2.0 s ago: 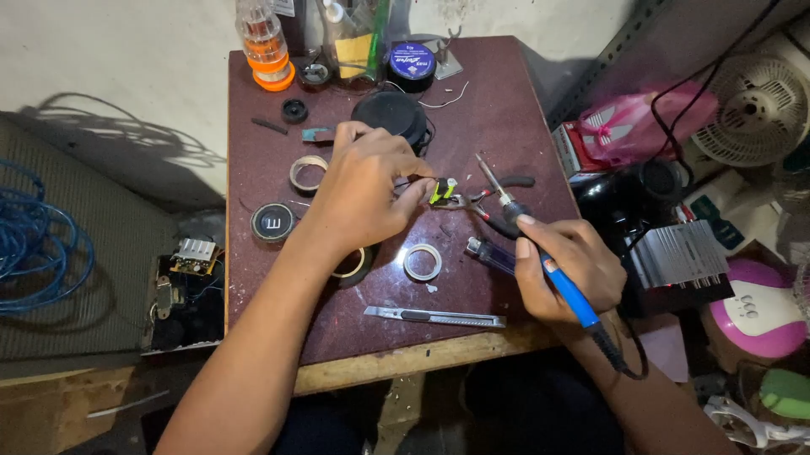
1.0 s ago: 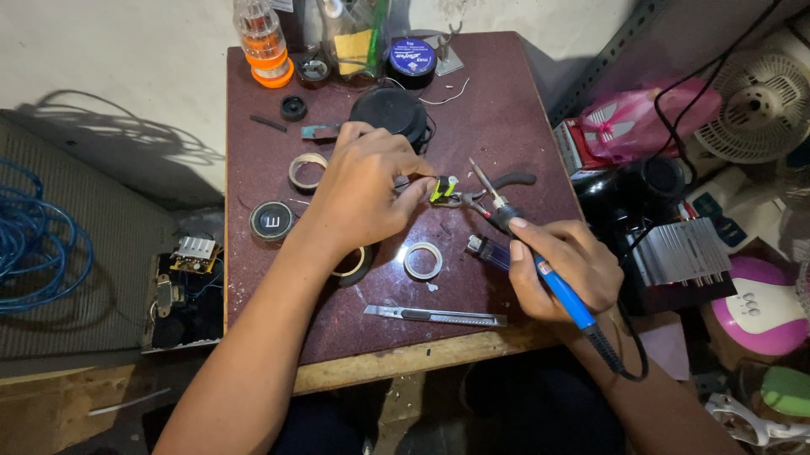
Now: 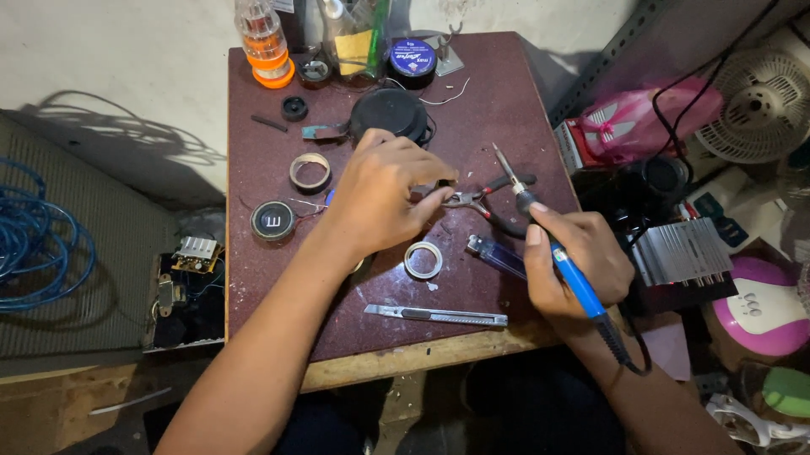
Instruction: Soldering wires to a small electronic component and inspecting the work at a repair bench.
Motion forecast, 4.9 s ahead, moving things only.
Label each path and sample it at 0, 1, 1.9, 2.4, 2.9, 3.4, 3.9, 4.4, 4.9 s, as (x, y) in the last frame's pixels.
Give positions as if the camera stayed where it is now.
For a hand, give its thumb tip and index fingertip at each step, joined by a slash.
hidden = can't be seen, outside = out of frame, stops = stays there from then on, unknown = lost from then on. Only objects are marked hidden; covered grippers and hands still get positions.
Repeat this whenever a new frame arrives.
blue-handled soldering iron: (551, 244) (547, 244) (547, 243) (580, 192) (547, 87) (498, 78) (485, 82) (508, 90) (508, 90)
left hand: (447, 193)/(455, 179) (445, 190)/(454, 181) (445, 191)/(454, 181) (439, 203)/(444, 155) (434, 202)/(436, 182) (433, 204)/(438, 185) (432, 206)/(437, 186) (435, 205)/(438, 183) (426, 205)/(439, 181)
right hand: (539, 222)/(535, 209) (536, 223)/(534, 210) (538, 221)/(533, 208) (571, 181)/(568, 158) (536, 74)/(531, 70) (497, 60)/(491, 75) (502, 72)/(489, 85) (504, 64)/(497, 74) (455, 205)/(452, 179)

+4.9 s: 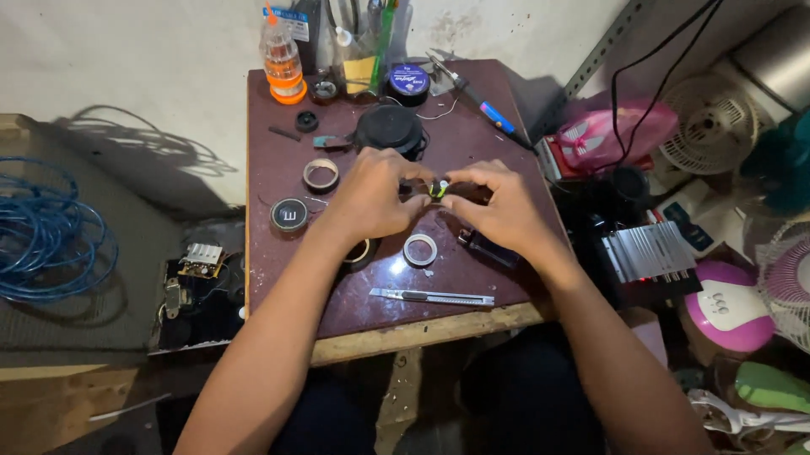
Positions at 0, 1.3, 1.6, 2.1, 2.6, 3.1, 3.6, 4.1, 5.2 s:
green and black battery with wires: (438, 188) (440, 187) (440, 184) (452, 176) (512, 205) (490, 232) (481, 230) (477, 232) (464, 235)
left hand: (424, 199)/(435, 178) (424, 196)/(444, 162) (433, 199)/(444, 152) (437, 184)/(452, 123) (455, 232)/(484, 113) (432, 244)/(436, 194) (464, 229)/(463, 221) (458, 226)/(459, 222) (458, 236)/(463, 233)
right hand: (449, 200)/(446, 178) (444, 197)/(442, 186) (453, 200)/(445, 185) (473, 182)/(471, 161) (526, 215)/(523, 201) (496, 237)/(502, 222) (484, 240)/(490, 209) (483, 240)/(495, 197) (458, 249)/(474, 205)

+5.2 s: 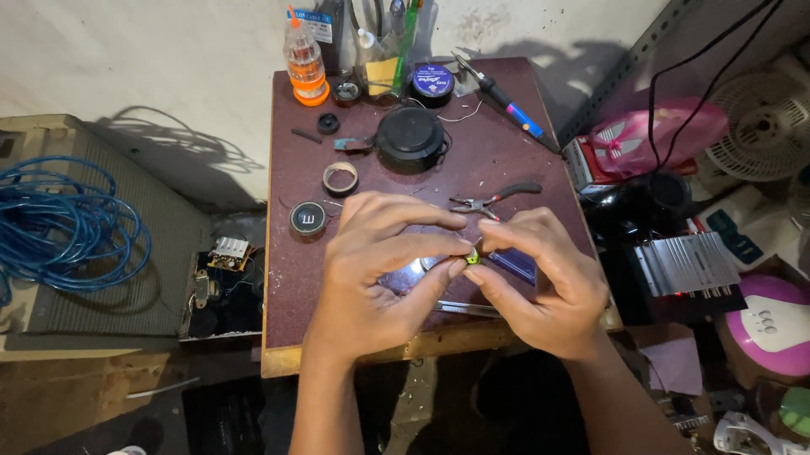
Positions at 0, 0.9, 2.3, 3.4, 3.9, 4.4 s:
green and black battery with wires: (473, 254) (491, 233) (488, 266) (490, 225) (475, 224) (474, 229)
left hand: (465, 257)/(470, 254) (421, 219)/(426, 192) (482, 284)/(484, 242) (430, 243)/(416, 170) (471, 249)/(430, 164) (478, 258)/(432, 154)
right hand: (469, 265)/(486, 222) (499, 237)/(505, 204) (501, 253)/(486, 213) (499, 231)/(507, 206) (486, 244)/(491, 230) (487, 247)/(493, 244)

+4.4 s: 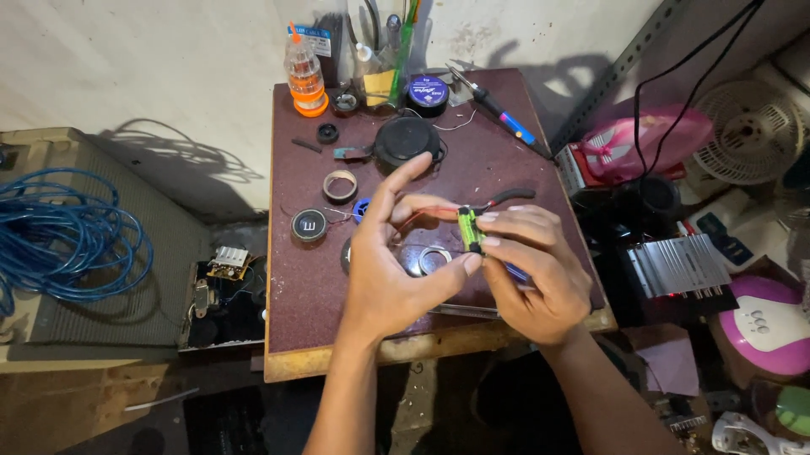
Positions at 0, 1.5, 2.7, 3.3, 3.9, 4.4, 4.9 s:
green and black battery with wires: (470, 230) (500, 229) (491, 273) (488, 280) (471, 277) (476, 278) (480, 272)
left hand: (474, 257)/(428, 160) (497, 267)/(489, 212) (499, 302)/(493, 239) (482, 296)/(485, 254) (486, 316)/(463, 247) (489, 317)/(470, 248) (496, 311)/(474, 241)
right hand: (482, 247)/(487, 244) (520, 229)/(531, 206) (507, 263)/(497, 210) (502, 269)/(489, 215) (498, 264)/(487, 225) (485, 277)/(482, 244) (491, 268)/(483, 239)

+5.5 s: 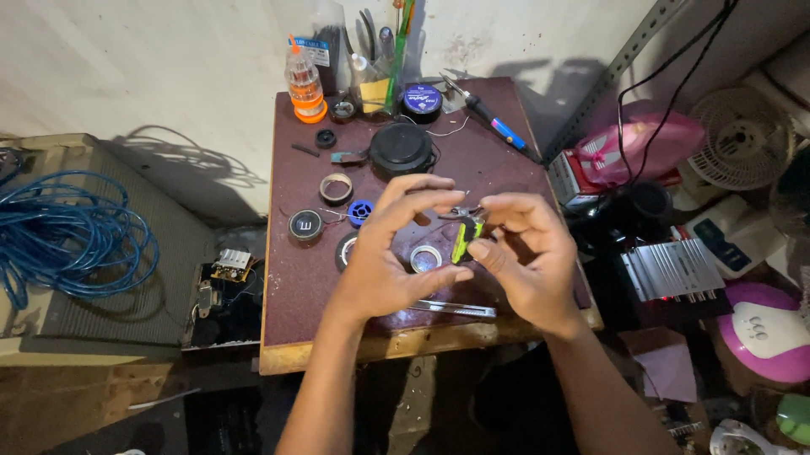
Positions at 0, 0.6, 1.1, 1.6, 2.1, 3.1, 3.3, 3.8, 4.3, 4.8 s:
green and black battery with wires: (466, 238) (459, 242) (462, 213) (414, 202) (276, 172) (272, 172) (286, 175) (326, 182) (379, 194) (418, 220)
black electrical tape roll: (348, 252) (348, 252) (348, 252) (348, 252) (348, 252) (348, 252) (348, 252) (367, 264) (479, 207) (487, 234)
left hand: (472, 273)/(461, 196) (459, 267)/(446, 214) (425, 234)/(408, 186) (420, 219)/(412, 199) (280, 183)/(274, 178) (277, 182)/(275, 179) (292, 184)/(286, 174) (334, 199)/(318, 176) (382, 212)/(373, 191) (423, 229)/(423, 209)
right hand: (474, 243)/(488, 208) (462, 249)/(469, 224) (467, 220)/(471, 190) (423, 192)/(421, 173) (487, 202)/(481, 190) (425, 274)/(423, 269) (388, 276)/(384, 267) (380, 283)/(372, 275) (505, 211)/(490, 206) (513, 228)/(490, 240)

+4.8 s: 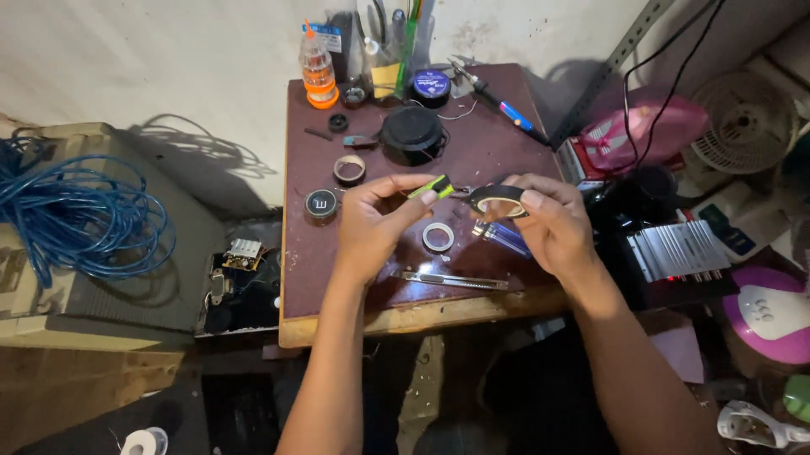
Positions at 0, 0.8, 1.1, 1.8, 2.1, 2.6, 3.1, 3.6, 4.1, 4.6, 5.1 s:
green and black battery with wires: (433, 190) (423, 177) (430, 178) (417, 182) (416, 181) (416, 182) (416, 183) (413, 181) (413, 180) (429, 187) (427, 181)
black electrical tape roll: (499, 202) (471, 203) (465, 201) (455, 207) (454, 206) (456, 201) (460, 197) (505, 171) (481, 171) (479, 173) (497, 181)
left hand: (437, 197)/(437, 179) (426, 181)/(428, 167) (434, 184)/(431, 165) (426, 183)/(423, 164) (427, 187)/(423, 165) (426, 188)/(426, 164) (428, 191)/(429, 168) (422, 192)/(424, 170) (420, 185)/(422, 167) (438, 189)/(440, 168) (434, 183)/(435, 168)
right hand: (524, 195)/(502, 209) (486, 218)/(465, 217) (473, 221)/(461, 215) (461, 228)/(449, 218) (458, 225)/(448, 218) (448, 209)/(455, 213) (448, 198)/(455, 204) (492, 175)/(502, 171) (490, 182)/(477, 178) (462, 194)/(472, 169) (471, 205)/(488, 182)

